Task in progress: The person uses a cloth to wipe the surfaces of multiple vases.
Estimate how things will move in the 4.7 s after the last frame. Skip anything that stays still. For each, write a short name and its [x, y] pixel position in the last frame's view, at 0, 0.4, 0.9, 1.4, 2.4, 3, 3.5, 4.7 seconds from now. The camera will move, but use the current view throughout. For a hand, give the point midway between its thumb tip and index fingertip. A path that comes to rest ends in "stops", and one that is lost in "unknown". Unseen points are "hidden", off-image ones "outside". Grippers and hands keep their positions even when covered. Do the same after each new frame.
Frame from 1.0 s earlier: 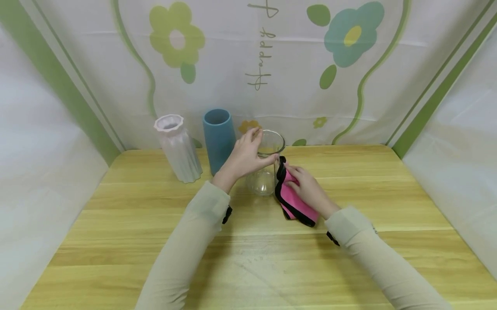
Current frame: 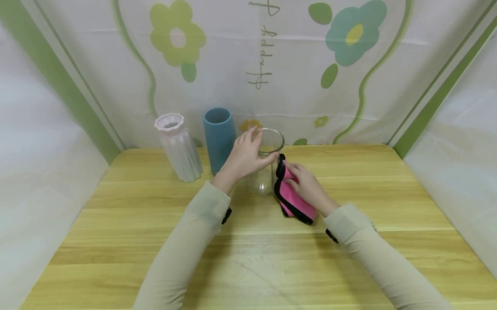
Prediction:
pink cloth with black trim: [293, 195] [292, 192] [289, 184] [295, 196] [293, 196] [289, 183] [292, 195] [293, 196]
right hand: [284, 170] [284, 166] [284, 158] [285, 171] [284, 170] [284, 157] [283, 169] [283, 172]

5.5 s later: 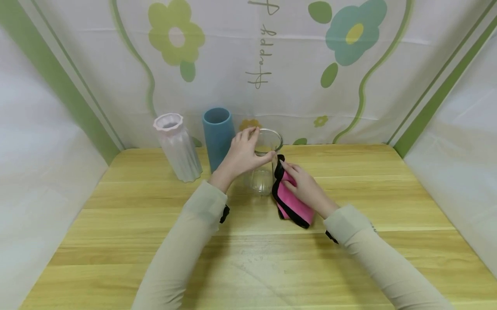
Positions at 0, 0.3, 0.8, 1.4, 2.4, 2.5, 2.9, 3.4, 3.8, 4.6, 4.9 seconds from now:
pink cloth with black trim: [290, 198] [291, 198] [289, 185] [294, 196] [293, 196] [291, 191] [288, 187] [292, 195] [286, 185] [288, 189] [286, 185]
right hand: [281, 171] [282, 171] [283, 159] [283, 169] [283, 169] [283, 165] [282, 162] [282, 169] [280, 163] [280, 165] [281, 160]

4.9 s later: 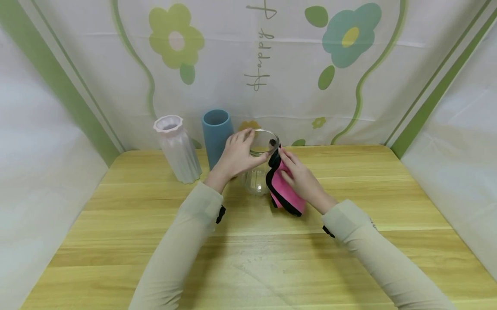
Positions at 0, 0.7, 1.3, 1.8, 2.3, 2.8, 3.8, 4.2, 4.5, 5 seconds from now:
pink cloth with black trim: [284, 185] [288, 195] [282, 183] [287, 196] [284, 190] [282, 184] [285, 182] [287, 187] [289, 191] [288, 183]
right hand: [280, 160] [278, 171] [280, 157] [279, 170] [278, 165] [278, 159] [280, 159] [279, 164] [280, 170] [281, 159]

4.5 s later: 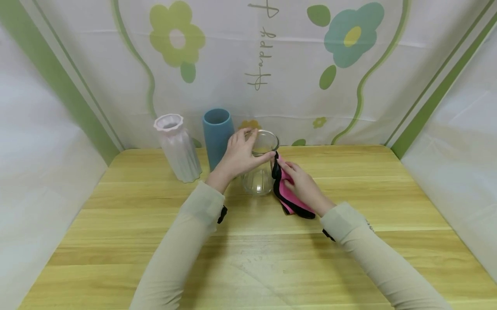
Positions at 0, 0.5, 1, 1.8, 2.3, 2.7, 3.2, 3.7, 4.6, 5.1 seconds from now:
right hand: [280, 170] [282, 159] [281, 170] [279, 163] [280, 169] [281, 160] [280, 170] [280, 162] [281, 168] [280, 158]

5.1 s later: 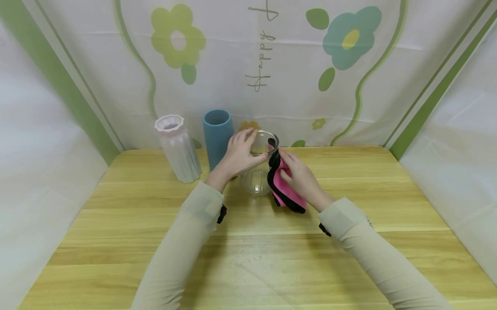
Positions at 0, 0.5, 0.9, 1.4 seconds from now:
pink cloth with black trim: [284, 184] [288, 193] [298, 187] [325, 179]
left hand: [262, 141] [262, 141] [262, 139] [254, 132]
right hand: [280, 159] [279, 170] [292, 164] [322, 154]

